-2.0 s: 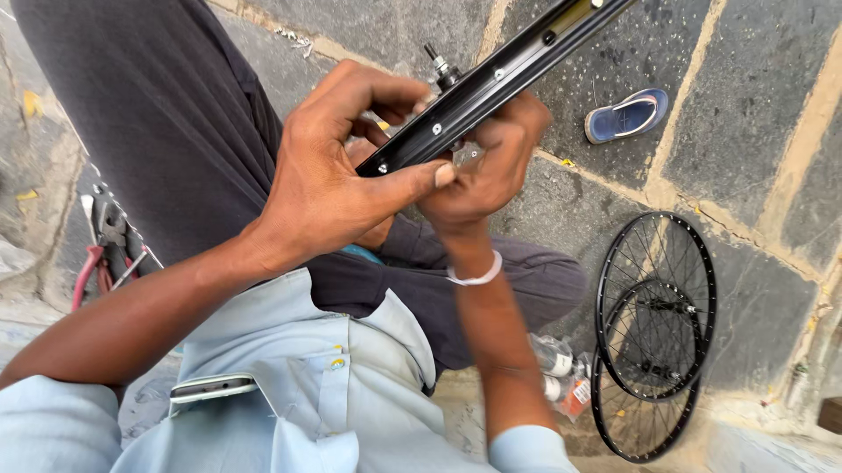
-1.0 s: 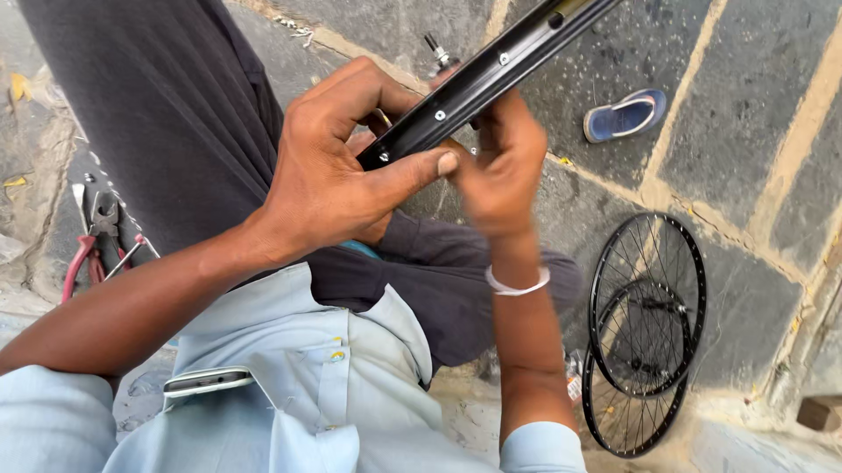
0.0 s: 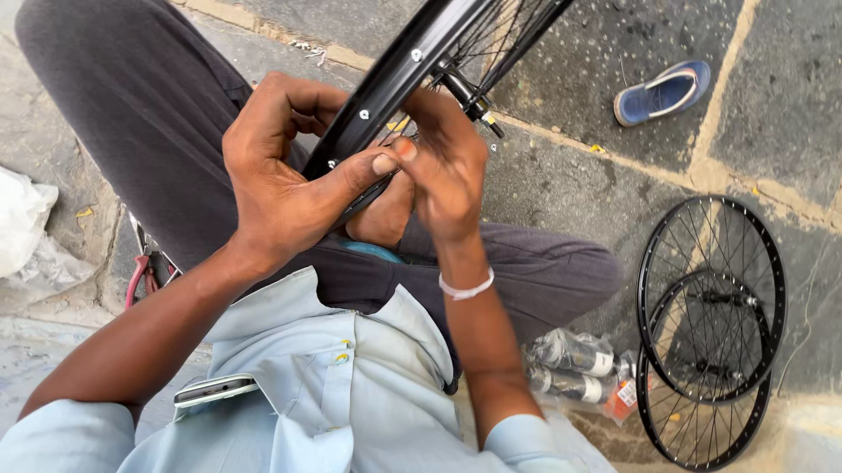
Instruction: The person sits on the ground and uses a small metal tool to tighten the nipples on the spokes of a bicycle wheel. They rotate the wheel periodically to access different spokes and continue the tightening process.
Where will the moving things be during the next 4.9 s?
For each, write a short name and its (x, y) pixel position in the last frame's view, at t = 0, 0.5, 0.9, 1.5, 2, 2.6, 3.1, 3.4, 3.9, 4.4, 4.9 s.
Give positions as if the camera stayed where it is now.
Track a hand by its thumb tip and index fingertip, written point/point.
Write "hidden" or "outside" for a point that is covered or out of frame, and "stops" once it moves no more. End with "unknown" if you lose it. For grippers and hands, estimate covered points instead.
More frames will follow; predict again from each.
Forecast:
black spoked bicycle wheel: (428, 68) (428, 76) (424, 68) (434, 78) (437, 77) (429, 73) (412, 74) (411, 67) (415, 74) (418, 76) (422, 84)
small metal spoke wrench: (426, 134) (410, 143) (396, 151) (428, 123) (418, 120) (408, 117) (399, 138) (385, 140) (407, 138) (398, 125) (413, 134)
left hand: (392, 151)/(348, 106) (393, 165)/(356, 101) (391, 159)/(365, 89) (389, 173)/(363, 91) (391, 180)/(360, 131) (384, 170)/(364, 87) (378, 164)/(351, 107) (386, 170)/(360, 114) (370, 167)/(345, 80) (392, 149)/(354, 99) (394, 160)/(372, 92)
right hand: (402, 142)/(394, 93) (409, 148)/(407, 107) (373, 140)/(407, 102) (415, 125)/(411, 93) (425, 110)/(437, 79) (405, 133)/(423, 109) (368, 157)/(409, 110) (391, 150)/(396, 130) (405, 168)/(434, 129) (411, 127)/(417, 90) (376, 124)/(415, 93)

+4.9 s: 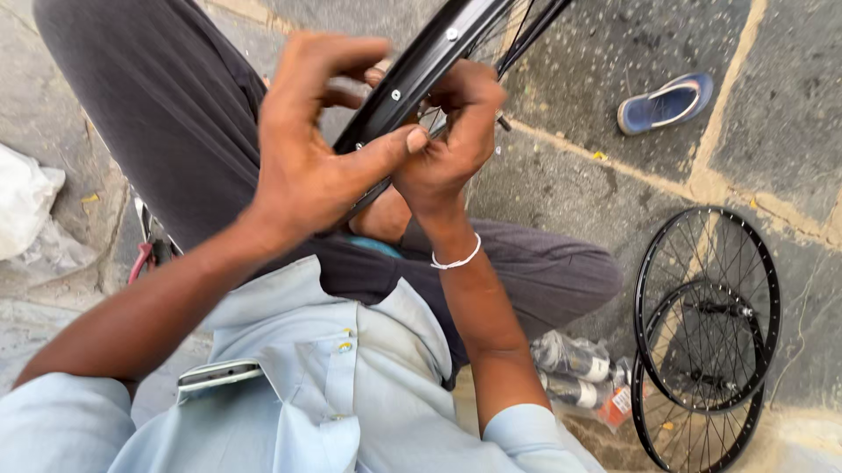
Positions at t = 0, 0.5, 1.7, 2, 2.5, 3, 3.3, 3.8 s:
black spoked bicycle wheel: (445, 63) (439, 67) (439, 51) (441, 53) (448, 63) (465, 49) (465, 63) (473, 48)
small metal spoke wrench: (430, 118) hidden (444, 108) (441, 113) (435, 121) (450, 113) stops
left hand: (413, 139)/(396, 69) (413, 145)/(405, 69) (414, 122)/(389, 59) (416, 137)/(409, 63) (420, 138)/(399, 78) (416, 168)/(406, 77) (424, 144)/(423, 43) (432, 136)/(416, 69)
right hand: (395, 106)/(434, 77) (393, 135)/(415, 107) (396, 87)/(435, 47) (389, 125)/(425, 84) (410, 128)/(426, 66) (436, 119)/(456, 96) (447, 114)/(465, 86) (421, 107)/(453, 61)

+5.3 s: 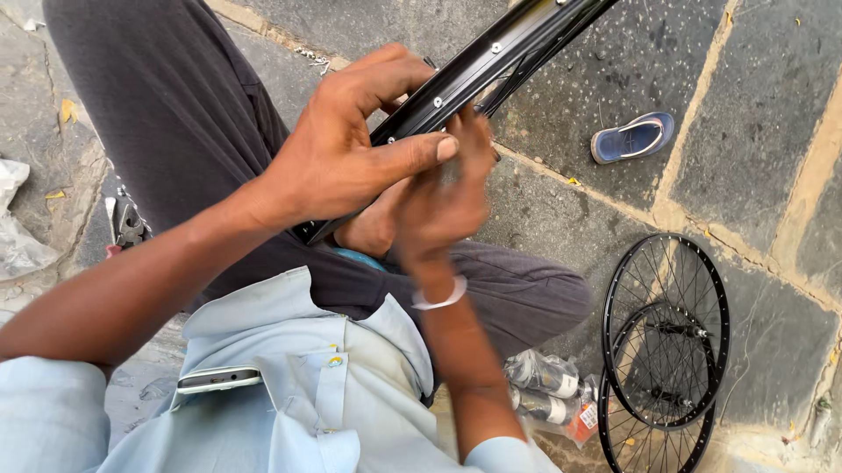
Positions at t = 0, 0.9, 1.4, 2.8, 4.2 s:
black spoked bicycle wheel: (463, 89) (468, 82) (466, 73) (465, 77) (478, 80)
small metal spoke wrench: hidden (474, 126) hidden hidden (443, 146)
left hand: (450, 155)/(452, 101) (441, 148)/(424, 77) (413, 171)/(398, 102) (425, 148)/(410, 94) (427, 163)/(403, 91)
right hand: (423, 141)/(463, 113) (434, 104)/(466, 76) (419, 134)/(444, 104) (391, 130)/(425, 107) (400, 125)/(440, 114)

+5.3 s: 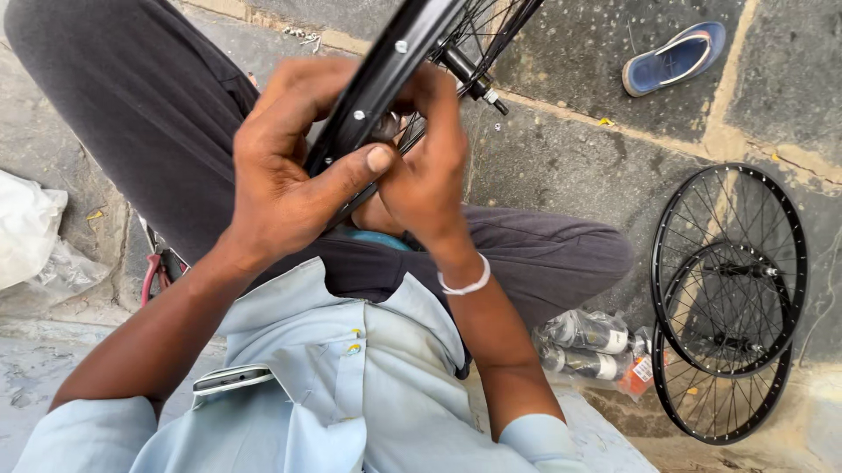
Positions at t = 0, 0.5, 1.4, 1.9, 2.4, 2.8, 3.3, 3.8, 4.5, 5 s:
black spoked bicycle wheel: (428, 46) (417, 52) (397, 48) (409, 51) (401, 41) (410, 53) (396, 48) (409, 52) (413, 57) (425, 50)
small metal spoke wrench: (392, 129) (400, 128) (378, 112) (394, 97) (397, 102) (400, 106) (405, 112) (409, 115) (414, 120) (420, 118)
left hand: (380, 158)/(363, 97) (386, 146)/(353, 83) (358, 160)/(305, 68) (376, 123)/(337, 28) (377, 117)/(337, 50) (380, 132)/(362, 45) (379, 142)/(364, 70) (391, 142)/(371, 60) (396, 142)/(376, 62) (401, 138)/(360, 60)
right hand: (365, 125)/(400, 69) (364, 120)/(381, 65) (386, 116)/(386, 86) (382, 106)/(398, 48) (394, 93)/(393, 68) (361, 119)/(379, 89) (375, 120)/(409, 51) (380, 112)/(401, 64) (395, 132)/(433, 62) (405, 123)/(445, 73)

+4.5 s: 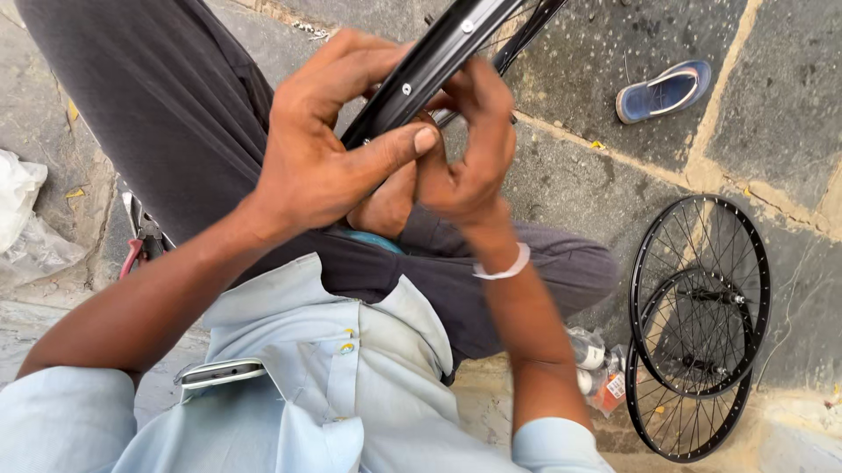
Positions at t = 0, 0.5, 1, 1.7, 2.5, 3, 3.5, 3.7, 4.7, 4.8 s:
black spoked bicycle wheel: (454, 53) (465, 48) (467, 52) (466, 65) (464, 57) (454, 61) (450, 58) (449, 55) stops
left hand: (426, 134)/(417, 54) (431, 130)/(402, 49) (433, 137)/(407, 74) (425, 156)/(424, 87) (424, 136)/(420, 78) (428, 146)/(419, 93) (433, 140)/(416, 68) (431, 133)/(403, 87) (420, 128)/(394, 82) (420, 141)/(392, 88)
right hand: (425, 124)/(467, 61) (430, 118)/(470, 75) (388, 92)/(441, 65) (445, 106)/(465, 79) (406, 99)/(455, 77) (432, 130)/(479, 62) (423, 121)/(456, 58) (426, 119)/(427, 53) (400, 97)/(425, 40) (435, 127)/(418, 49)

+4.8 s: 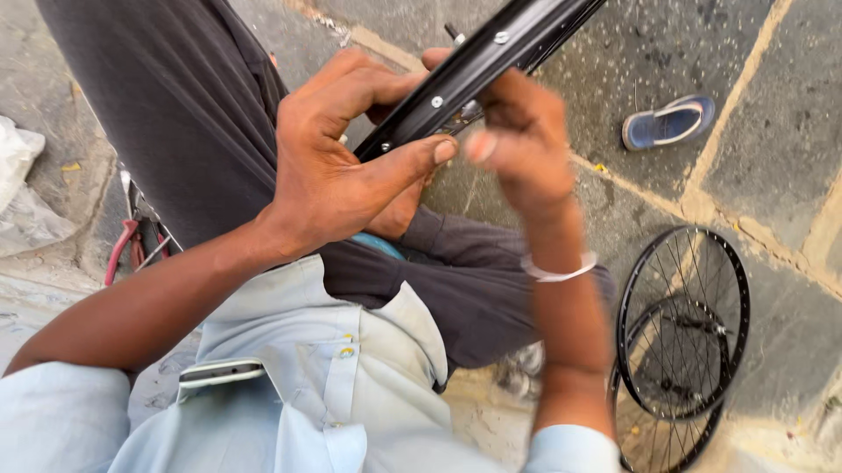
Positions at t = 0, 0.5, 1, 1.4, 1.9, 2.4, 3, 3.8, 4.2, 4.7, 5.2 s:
black spoked bicycle wheel: (480, 63) (516, 93) (515, 82) (502, 59) (497, 73) (495, 82) (490, 70) (500, 78) (511, 47) (513, 102) (512, 76)
small metal spoke wrench: (467, 113) (493, 143) (478, 129) (467, 120) (454, 108) hidden hidden (470, 134) (460, 116) (464, 117) (470, 118)
left hand: (445, 147)/(423, 94) (463, 178)/(455, 90) (456, 160)/(462, 61) (436, 129)/(412, 78) (450, 146)/(441, 76) (447, 154)/(451, 80) (460, 154)/(441, 97) (457, 154)/(447, 90) (443, 142)/(423, 53) (418, 162)/(400, 109) (407, 186)/(409, 101)
right hand: (460, 135)/(449, 56) (469, 160)/(501, 111) (460, 124)/(484, 100) (465, 113)/(444, 75) (428, 113)/(467, 90) (440, 138)/(447, 120) (443, 122)/(458, 80) (438, 128)/(479, 106) (439, 113)/(469, 69) (398, 133)/(425, 97) (460, 146)/(478, 124)

